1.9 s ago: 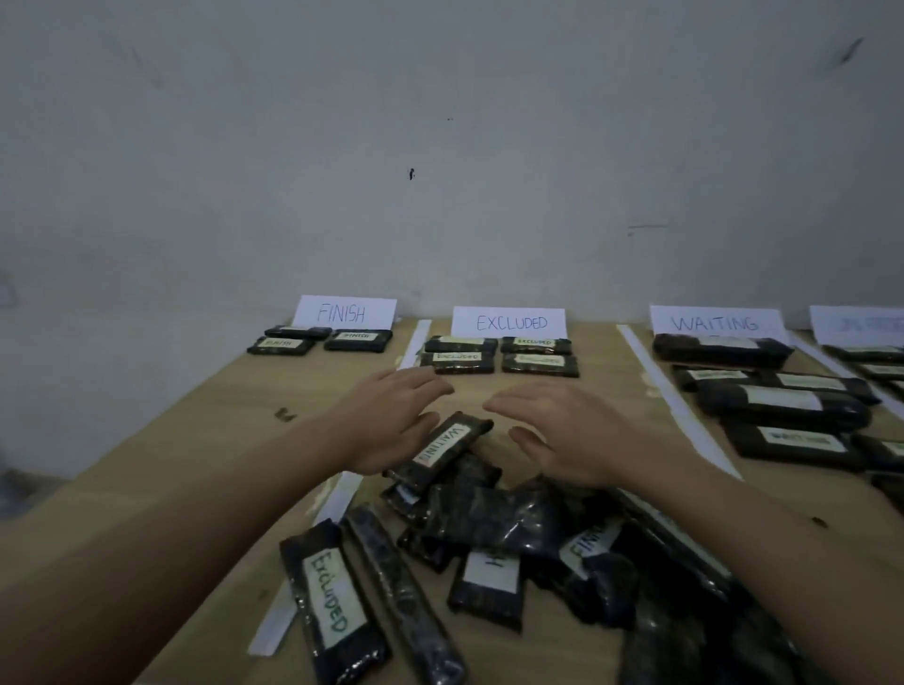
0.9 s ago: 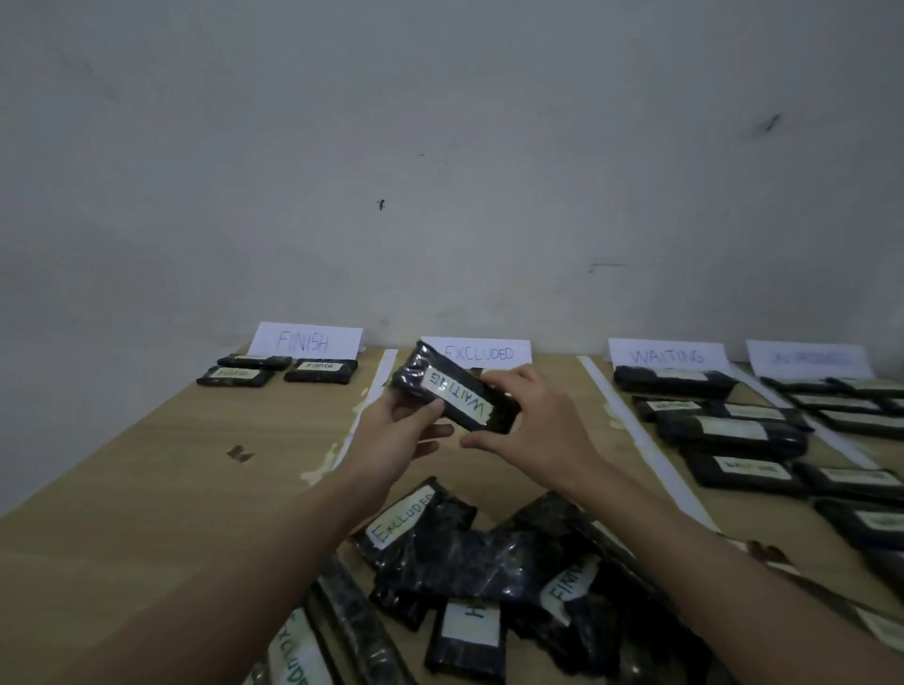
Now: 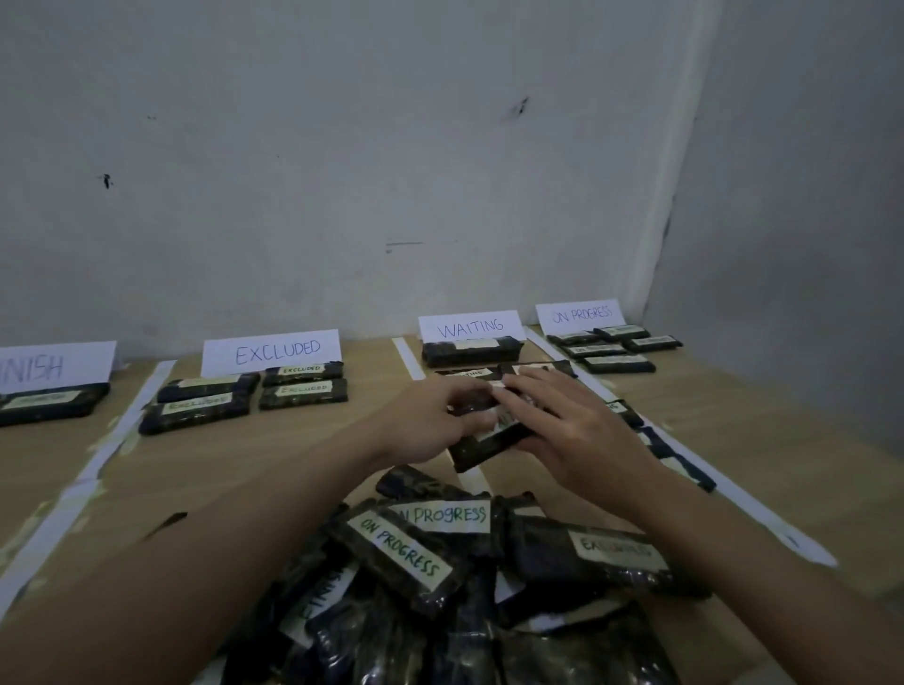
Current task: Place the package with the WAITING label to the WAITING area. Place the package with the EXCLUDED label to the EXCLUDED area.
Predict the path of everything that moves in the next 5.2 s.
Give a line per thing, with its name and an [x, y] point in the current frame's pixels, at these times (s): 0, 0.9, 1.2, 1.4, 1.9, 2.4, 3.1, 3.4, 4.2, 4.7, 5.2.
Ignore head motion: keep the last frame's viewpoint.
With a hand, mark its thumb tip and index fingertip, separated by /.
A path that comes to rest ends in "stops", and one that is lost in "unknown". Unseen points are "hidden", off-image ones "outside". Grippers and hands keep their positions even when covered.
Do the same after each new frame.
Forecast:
black package labeled WAITING: [492, 431] [520, 459] [534, 457] stops
thick black package labeled EXCLUDED: [600, 554] [600, 554] [600, 554] [594, 549] [604, 520] [420, 423] [204, 444] [197, 438] stops
small black package labeled EXCLUDED: [118, 586] [118, 586] [118, 586] [118, 586] [118, 586] [118, 586] [118, 586] [118, 586] [144, 538] [254, 446] [335, 423]
left hand: [499, 409]/[504, 387] [482, 438]/[481, 408] [502, 458]/[508, 426] [520, 486]/[526, 446] [530, 498]/[517, 449] [349, 424]/[364, 406] [87, 469]/[92, 453] [119, 464]/[131, 438] [92, 541]/[118, 515] [213, 432]/[221, 419] [301, 400]/[307, 394]
right hand: [518, 449]/[501, 394] [539, 464]/[509, 420] [568, 499]/[528, 468] [597, 547]/[555, 488] [631, 566]/[609, 476] [448, 477]/[440, 388] [195, 456]/[203, 412] [189, 454]/[193, 406] [183, 507]/[131, 505] [239, 479]/[223, 423] [337, 458]/[312, 406]

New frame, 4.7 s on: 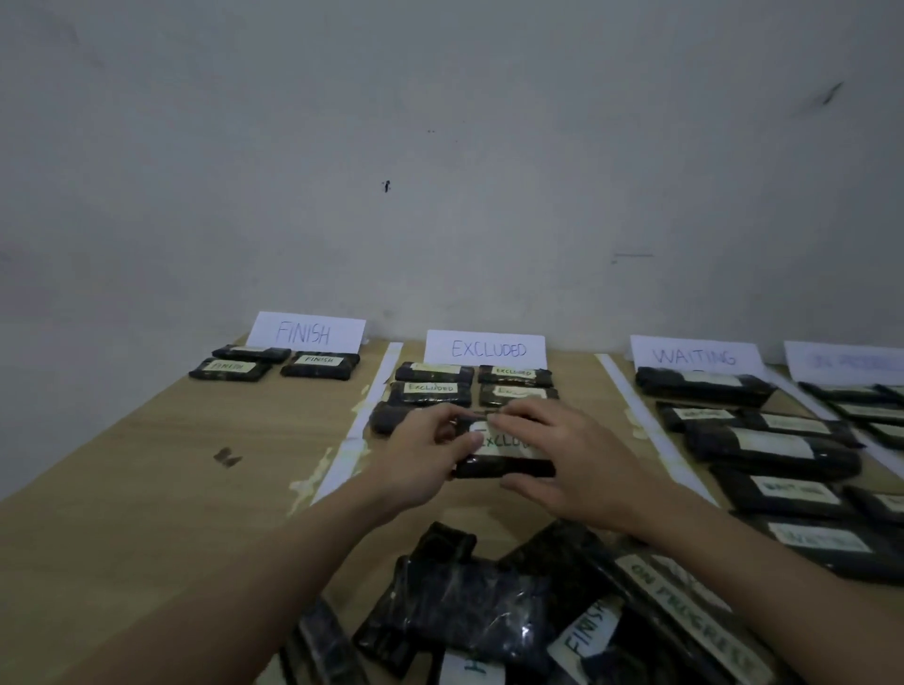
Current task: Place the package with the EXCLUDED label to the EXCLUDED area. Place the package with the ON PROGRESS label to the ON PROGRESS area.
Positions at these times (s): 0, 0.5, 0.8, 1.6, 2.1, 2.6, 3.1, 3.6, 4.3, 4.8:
small black package labeled EXCLUDED: [501, 445] [561, 437] [598, 384] [576, 377] [591, 379] stops
black package labeled ON PROGRESS: [473, 605] [473, 605] [473, 605] [473, 605] [473, 605] [471, 542] [510, 441] [566, 392] outside outside
left hand: [481, 426]/[484, 415] [547, 409]/[547, 403] [565, 395]/[556, 365] [547, 419]/[556, 393] [434, 489]/[457, 465] [406, 504]/[434, 496] [439, 412]/[460, 418] [504, 390]/[517, 396] outside outside
right hand: [502, 478]/[488, 419] [574, 477]/[553, 418] [601, 389]/[586, 359] [580, 388]/[563, 359] [477, 497]/[444, 457] [453, 527]/[432, 524] [536, 424]/[527, 410] [641, 411]/[651, 366] outside outside

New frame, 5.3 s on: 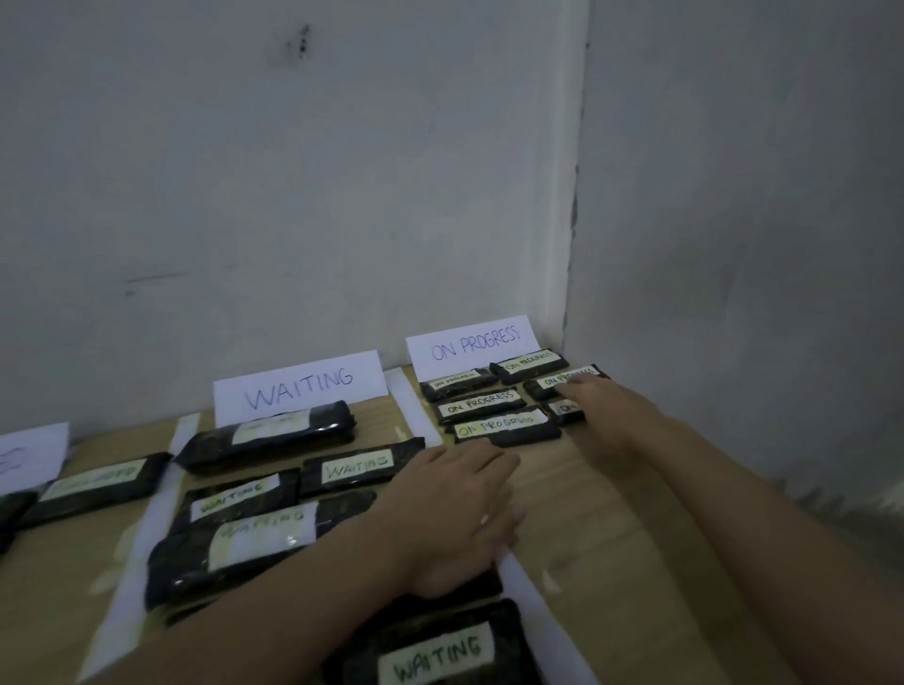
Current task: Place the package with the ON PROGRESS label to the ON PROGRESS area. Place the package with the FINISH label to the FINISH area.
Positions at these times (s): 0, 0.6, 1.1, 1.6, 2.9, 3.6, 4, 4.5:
black package labeled ON PROGRESS: [579, 405] [583, 424] [583, 424] [583, 424] hidden hidden hidden hidden
left hand: [534, 496]/[536, 441] outside unknown
right hand: [584, 428]/[554, 387] [184, 579]/[137, 505] unknown

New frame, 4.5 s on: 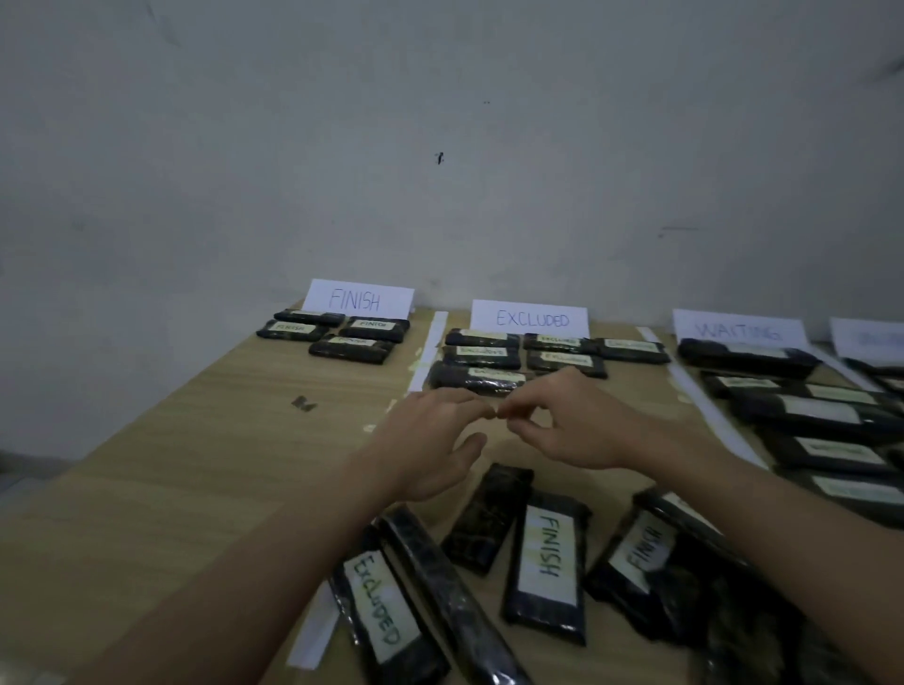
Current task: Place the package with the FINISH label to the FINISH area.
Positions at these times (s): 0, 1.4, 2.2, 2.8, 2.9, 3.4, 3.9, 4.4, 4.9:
flat black package labeled FINISH: [548, 562] [575, 369] [330, 347] [252, 338] [254, 342] [263, 346] stops
left hand: [490, 427]/[505, 399] [538, 339]/[542, 328] [268, 378]/[271, 366] [267, 410]/[273, 382] [267, 410]/[273, 383] [276, 404]/[285, 399] [506, 395]/[509, 383] [708, 441]/[709, 428] [834, 492]/[835, 476]
right hand: [507, 420]/[489, 417] [650, 390]/[634, 348] [328, 360]/[320, 327] [250, 347]/[255, 332] [252, 349]/[259, 338] [317, 352]/[312, 349] [532, 368]/[517, 368] [807, 456]/[776, 446] [882, 589]/[866, 528]

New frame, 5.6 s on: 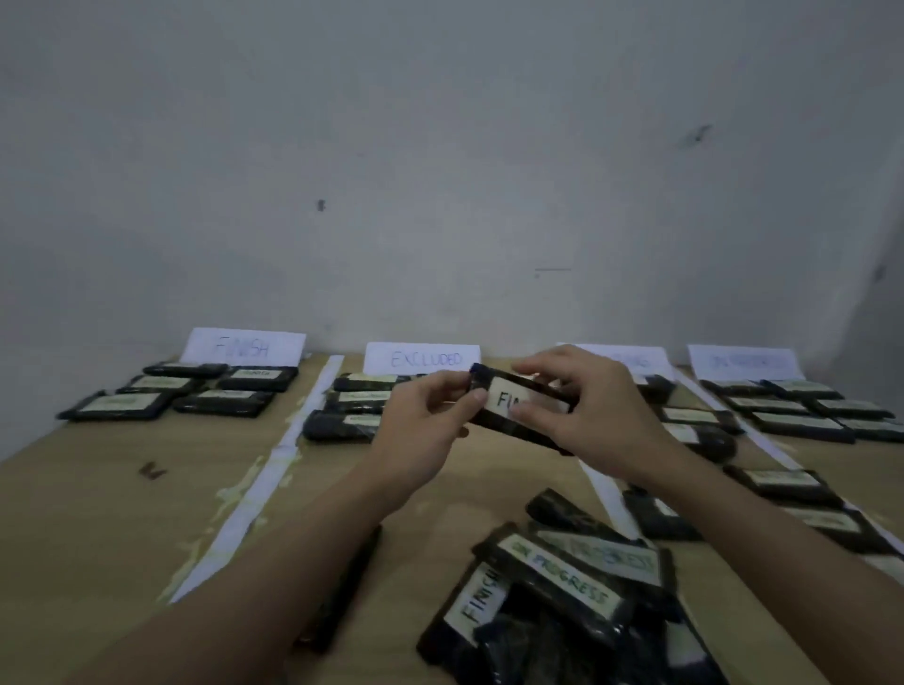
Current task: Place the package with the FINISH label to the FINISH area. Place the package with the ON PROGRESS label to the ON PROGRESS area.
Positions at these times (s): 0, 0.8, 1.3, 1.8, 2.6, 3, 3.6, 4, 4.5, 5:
black package labeled FINISH: [523, 408] [182, 419] [188, 428] stops
slim black package labeled ON PROGRESS: [343, 593] [343, 593] [343, 593] [343, 593] [404, 440] [439, 438] [737, 420] [856, 436] [812, 433] [858, 426]
left hand: [481, 393]/[494, 382] [144, 497]/[160, 465] [152, 502]/[176, 489] [270, 508]/[303, 481] [354, 430]/[374, 411] [402, 422]/[420, 407] [716, 402]/[729, 387] [823, 461]/[823, 425] [813, 452]/[808, 425] [662, 445]/[664, 415]
right hand: [507, 407]/[505, 362] [179, 435]/[198, 409] [196, 436]/[201, 411] [336, 516]/[300, 519] [442, 409]/[438, 407] [449, 458]/[449, 419] [742, 476]/[737, 416] [861, 452]/[835, 414] [816, 452]/[785, 423] [702, 424]/[681, 396]

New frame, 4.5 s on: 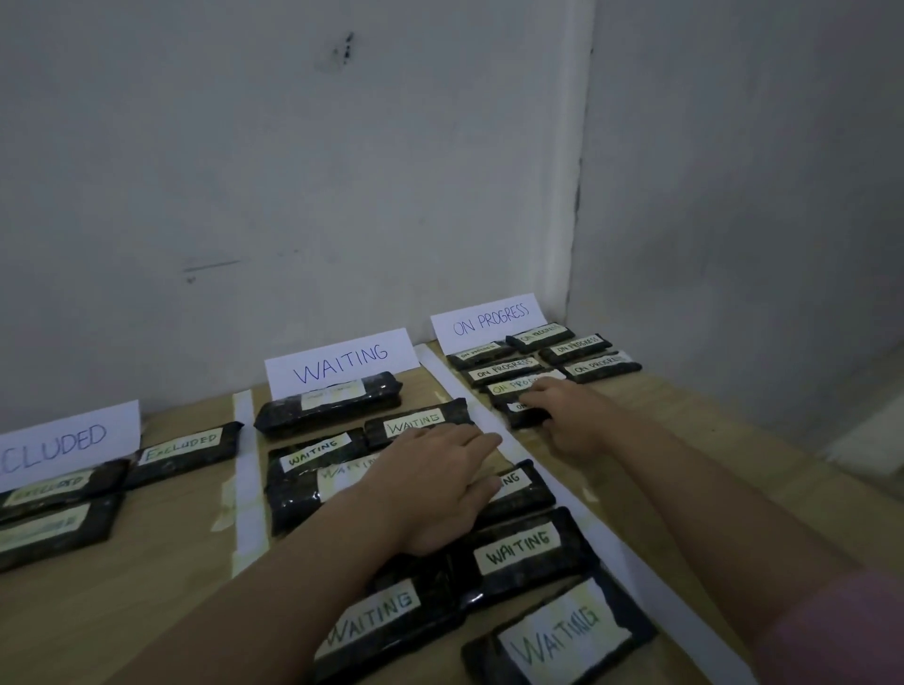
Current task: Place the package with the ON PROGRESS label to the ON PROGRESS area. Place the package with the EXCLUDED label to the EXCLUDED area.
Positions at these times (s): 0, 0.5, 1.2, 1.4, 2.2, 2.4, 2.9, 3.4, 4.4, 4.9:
slim black package labeled ON PROGRESS: [534, 410] [524, 444] hidden hidden hidden hidden hidden hidden hidden hidden
long thin black package labeled EXCLUDED: outside outside outside outside outside outside outside [43, 588] outside outside
left hand: [506, 468]/[510, 421] [265, 581]/[297, 500] unknown
right hand: [546, 423]/[519, 395] [351, 497]/[331, 451] unknown

